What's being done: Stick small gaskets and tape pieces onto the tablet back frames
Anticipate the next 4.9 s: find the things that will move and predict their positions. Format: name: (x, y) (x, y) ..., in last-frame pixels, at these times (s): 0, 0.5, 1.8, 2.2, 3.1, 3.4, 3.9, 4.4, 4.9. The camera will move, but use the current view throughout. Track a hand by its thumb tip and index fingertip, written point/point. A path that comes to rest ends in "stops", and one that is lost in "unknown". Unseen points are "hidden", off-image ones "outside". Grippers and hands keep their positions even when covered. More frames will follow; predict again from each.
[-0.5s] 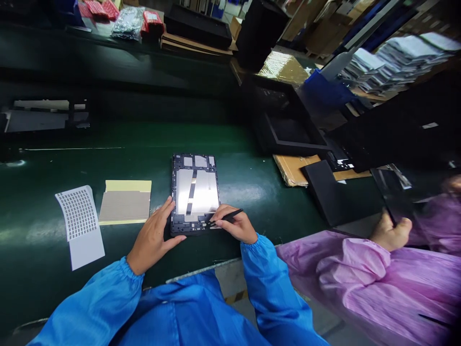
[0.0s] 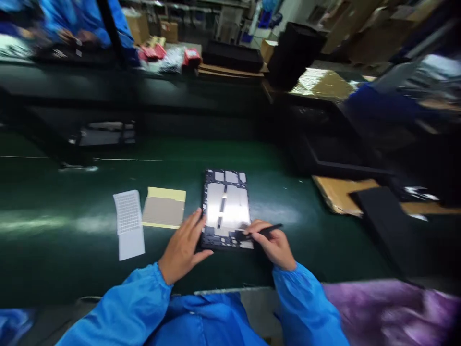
black tweezers: (264, 231) (160, 197) (263, 243) (266, 257) (255, 268) (253, 267) (255, 265) (255, 255) (255, 244)
white sheet of small gaskets: (129, 224) (130, 232) (120, 238) stops
left hand: (208, 249)/(207, 220) (123, 201)/(116, 181) (148, 220)/(147, 209) (223, 248)/(224, 243) (221, 246)/(224, 244) (220, 246)/(225, 245) (218, 248)/(227, 244) (219, 247)/(227, 244) (207, 250)/(197, 221)
right hand: (254, 234)/(248, 235) (146, 202)/(151, 204) (254, 237)/(255, 238) (253, 246)/(250, 250) (313, 228)/(294, 239) (301, 234)/(308, 252) (333, 212)/(325, 236) unknown

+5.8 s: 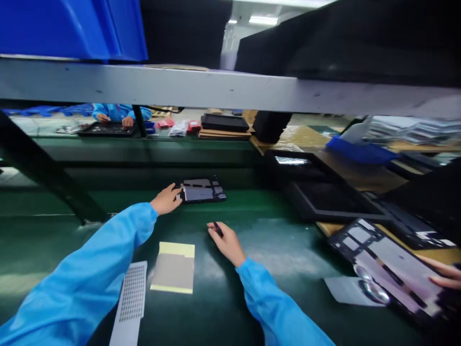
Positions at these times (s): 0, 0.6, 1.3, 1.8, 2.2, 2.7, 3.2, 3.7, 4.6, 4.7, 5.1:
black tweezers: (218, 229) hidden hidden (189, 249) (233, 268) (261, 287) (298, 311) (299, 307) (282, 270) (286, 279) (208, 264)
black tablet back frame with silver plate: (202, 189) (156, 192) stops
black tablet back frame with silver plate: hidden (357, 264) (357, 264) (357, 264) (357, 264) (359, 264) (414, 229) (245, 305) (225, 266) stops
white sheet of small gaskets: (131, 303) (107, 279) stops
yellow sheet of gray tape pieces: (174, 267) (160, 265) (156, 264) (167, 249) (168, 248) (168, 248) (168, 248) (168, 248) (168, 248) (168, 248) (171, 291)
left hand: (180, 200)/(179, 192) (108, 277)/(117, 261) (141, 294)/(147, 284) unknown
right hand: (207, 230)/(205, 228) (183, 275)/(170, 269) (179, 263)/(174, 264) (179, 251)/(181, 250) (227, 260)/(215, 260) outside (291, 296)/(279, 279) (279, 304)/(264, 286) (273, 265)/(262, 260) (280, 272)/(268, 272) (196, 276)/(197, 267)

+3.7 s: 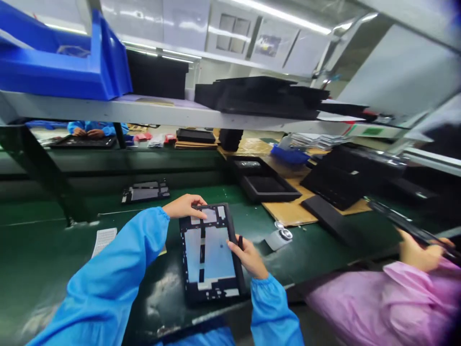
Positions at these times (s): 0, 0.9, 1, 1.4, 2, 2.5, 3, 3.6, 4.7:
black tweezers: (241, 244) (237, 234) (238, 238) (185, 235) (170, 239) (210, 245) (204, 244) (202, 246) (202, 236)
black tablet back frame with silver plate: (210, 253) (201, 244) (201, 244) (201, 244) (201, 244) (201, 244) (194, 232) stops
yellow sheet of gray tape pieces: (154, 235) (154, 235) (154, 235) (158, 266) (159, 265) (153, 263) stops
left hand: (204, 218)/(203, 206) (158, 249)/(160, 237) (149, 244)/(148, 232) (156, 265)/(163, 250) (163, 264)/(166, 250) (179, 272)/(179, 257) (184, 262)/(186, 258) (185, 262)/(188, 260) (172, 263)/(175, 255)
right hand: (228, 243)/(223, 241) (231, 230)/(225, 232) (234, 232)/(229, 238) (176, 242)/(177, 240) (163, 246)/(165, 245) (200, 251)/(202, 250) (194, 251)/(195, 249) (194, 252)/(195, 252) (193, 241)/(195, 242)

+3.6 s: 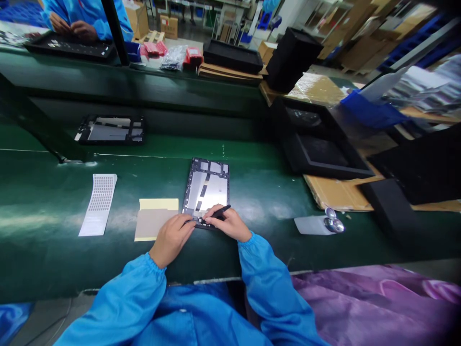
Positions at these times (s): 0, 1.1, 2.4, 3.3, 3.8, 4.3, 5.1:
black tweezers: (215, 213) (220, 205) (230, 213) (227, 216) (228, 218) (212, 210) (129, 189)
white sheet of small gaskets: (99, 204) (99, 204) (99, 204) (99, 204) (99, 204) (103, 220) (121, 241)
left hand: (192, 226)/(196, 224) (177, 225)/(182, 217) (188, 226)/(188, 209) (196, 225)/(196, 206) (196, 230)/(197, 211) (112, 222)/(116, 212) (122, 205)/(121, 188)
right hand: (205, 220)/(206, 217) (206, 209)/(208, 208) (220, 218)/(220, 216) (216, 220)/(214, 220) (217, 221)/(216, 220) (200, 214)/(200, 212) (115, 197)/(120, 194)

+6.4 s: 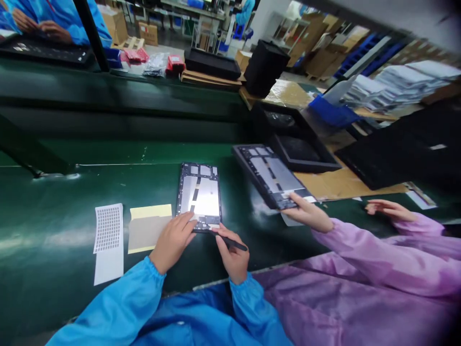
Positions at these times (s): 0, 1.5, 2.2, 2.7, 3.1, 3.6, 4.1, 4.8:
black tweezers: (230, 241) (226, 237) (226, 237) (243, 241) (211, 202) (228, 210) (244, 217) (166, 202)
black tablet back frame with silver plate: (200, 197) (204, 193) (205, 192) (206, 191) (202, 168) (179, 135) (154, 145) (154, 145)
black tablet back frame with silver plate: hidden (249, 189) (249, 189) (249, 189) (249, 189) (252, 183) (220, 217) (205, 212)
left hand: (196, 232)/(200, 222) (195, 232)/(202, 228) (196, 232)/(202, 228) (194, 232)/(201, 223) (180, 172)/(173, 158) (185, 153)/(182, 146) (206, 242)/(205, 217) (152, 226)/(155, 216)
right hand: (219, 235)/(216, 233) (217, 233)/(214, 229) (218, 233)/(215, 229) (235, 232)/(227, 231) (203, 207)/(198, 209) (225, 170)/(224, 164) (239, 213)/(234, 211) (155, 207)/(160, 206)

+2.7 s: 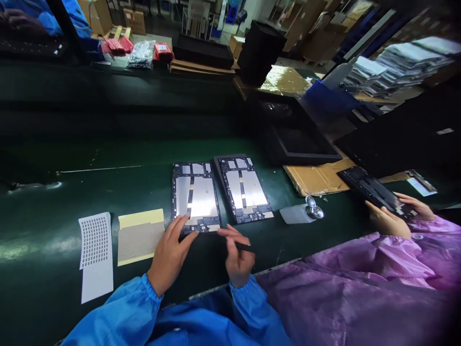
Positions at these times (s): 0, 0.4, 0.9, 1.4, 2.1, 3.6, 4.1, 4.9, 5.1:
black tweezers: (239, 246) (204, 205) (223, 212) (241, 217) (155, 210) (225, 240) (223, 243) (230, 252) (226, 253)
black tablet back frame with silver plate: (195, 198) (189, 172) (163, 135) (132, 151) stops
black tablet back frame with silver plate: (243, 188) (243, 188) (247, 182) (215, 219) (197, 218) (203, 213) stops
left hand: (187, 238)/(195, 229) (170, 175)/(163, 160) (175, 153)/(172, 145) (201, 248)/(198, 223) (143, 235)/(145, 224) (191, 253)/(193, 244) (194, 255)/(194, 245) stops
right hand: (231, 236)/(222, 236) (196, 211)/(192, 213) (218, 169)/(217, 163) (235, 214)/(230, 212) (142, 217)/(149, 214) (242, 211)/(237, 213) (246, 217)/(243, 225) (215, 254)/(211, 254) (214, 254)/(210, 254)

